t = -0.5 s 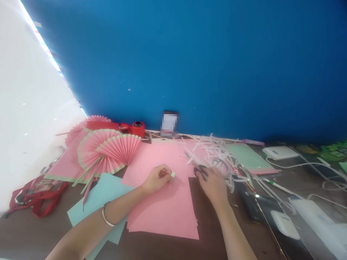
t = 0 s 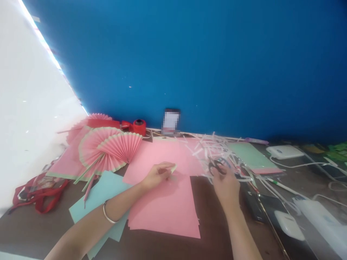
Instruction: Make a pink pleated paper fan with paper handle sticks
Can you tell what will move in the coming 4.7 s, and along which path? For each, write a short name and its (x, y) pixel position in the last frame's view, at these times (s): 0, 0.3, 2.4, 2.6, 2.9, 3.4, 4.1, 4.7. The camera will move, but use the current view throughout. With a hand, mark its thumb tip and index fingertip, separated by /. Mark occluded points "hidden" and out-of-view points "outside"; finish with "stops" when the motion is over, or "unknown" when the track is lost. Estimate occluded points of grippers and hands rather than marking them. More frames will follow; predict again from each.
black-handled scissors: (215, 165) (231, 171) hidden hidden hidden hidden (186, 186) (186, 187)
left hand: (174, 171)/(177, 165) (173, 170)/(176, 163) (175, 181)/(179, 172) (176, 181)/(179, 172) (177, 182)/(179, 172) (176, 183)/(179, 173) (175, 183)/(177, 168) (173, 183)/(174, 166)
right hand: (214, 169)/(217, 166) (231, 173)/(234, 166) unknown

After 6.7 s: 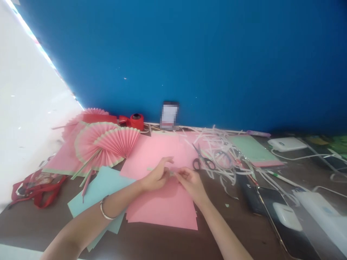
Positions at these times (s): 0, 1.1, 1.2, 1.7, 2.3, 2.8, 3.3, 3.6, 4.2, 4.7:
thin white tape roll: (223, 160) (229, 153) (229, 148) (230, 144) (188, 153) (178, 166) (179, 163) (180, 164) stops
left hand: (168, 174)/(173, 159) (151, 145)/(151, 141) (140, 138)/(139, 132) (133, 132)/(131, 127) (161, 159)/(171, 151) (171, 171)/(174, 172) (169, 169)/(174, 171) (168, 170)/(176, 173) (171, 173)/(175, 174) (173, 176)/(178, 169)
right hand: (175, 171)/(177, 175) (223, 156)/(222, 159) (232, 151)/(229, 152) (238, 144)/(237, 146) (201, 156)/(196, 158) (191, 166)/(191, 166) (190, 171)/(189, 164) (192, 169)/(192, 168) (190, 171)/(192, 162) (190, 169)/(189, 169)

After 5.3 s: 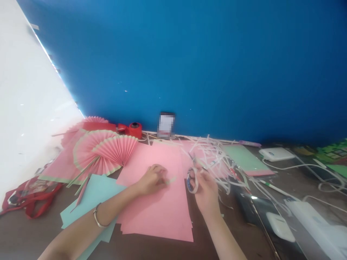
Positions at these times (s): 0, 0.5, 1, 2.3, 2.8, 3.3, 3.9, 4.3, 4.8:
thin white tape roll: (192, 181) (191, 183) (193, 182) (190, 182) (190, 181) (189, 181) (189, 181) (189, 181) (183, 188)
left hand: (166, 185)/(166, 182) (167, 182)/(165, 180) (169, 178)/(167, 181) (169, 188)/(172, 187) (168, 188)/(171, 189) (166, 185)/(168, 184) (170, 186)/(169, 186) (167, 183)/(169, 184) (168, 180)/(168, 174)
right hand: (197, 172)/(196, 167) (195, 173)/(193, 171) (195, 173)/(195, 174) (191, 176)/(192, 175) (190, 176)/(191, 175) (188, 176)/(189, 175) (189, 176)/(188, 175) (189, 175)/(188, 174) (176, 184)/(175, 186)

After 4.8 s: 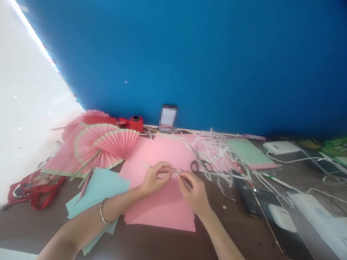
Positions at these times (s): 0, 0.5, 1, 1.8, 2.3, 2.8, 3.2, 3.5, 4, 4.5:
thin white tape roll: (186, 181) (185, 181) (184, 181) (185, 191) (185, 182) (184, 181) (193, 176) (191, 171) stops
left hand: (171, 173)/(171, 168) (172, 176)/(173, 171) (173, 176)/(171, 173) (172, 172)/(167, 168) (173, 174)/(169, 171) (172, 176)/(170, 173) (172, 175)/(169, 170) (174, 174)/(165, 172) (167, 165)/(162, 160) (170, 166)/(170, 169)

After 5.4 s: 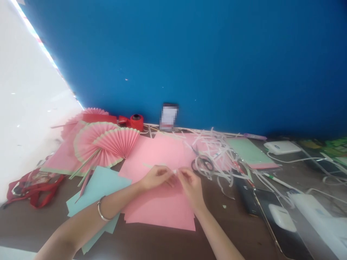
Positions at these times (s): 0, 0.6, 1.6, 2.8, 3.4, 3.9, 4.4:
left hand: (174, 171)/(174, 178) (174, 173)/(175, 180) (168, 179)/(171, 187) (167, 181)/(168, 188) (171, 175)/(172, 182) (168, 180)/(169, 187) (169, 180)/(168, 187)
right hand: (178, 171)/(177, 174) (178, 175)/(173, 173) (177, 176)/(174, 178) (175, 180)/(170, 179) (175, 182)/(168, 174) (176, 178)/(169, 175) (176, 178)/(169, 175)

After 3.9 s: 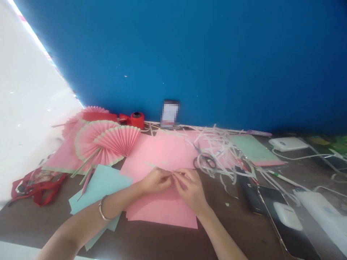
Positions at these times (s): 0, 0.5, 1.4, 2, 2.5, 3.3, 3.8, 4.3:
left hand: (170, 179)/(171, 185) (170, 179)/(169, 185) (169, 176)/(167, 184) (172, 179)/(169, 184) (171, 178)/(170, 183) (171, 177)/(168, 184) (169, 172)/(173, 171) (170, 176)/(174, 179)
right hand: (177, 177)/(171, 173) (178, 176)/(171, 173) (178, 178)/(172, 174) (177, 179)/(171, 173) (177, 178)/(172, 174) (176, 174)/(177, 174) (177, 173)/(175, 174) (181, 173)/(181, 170)

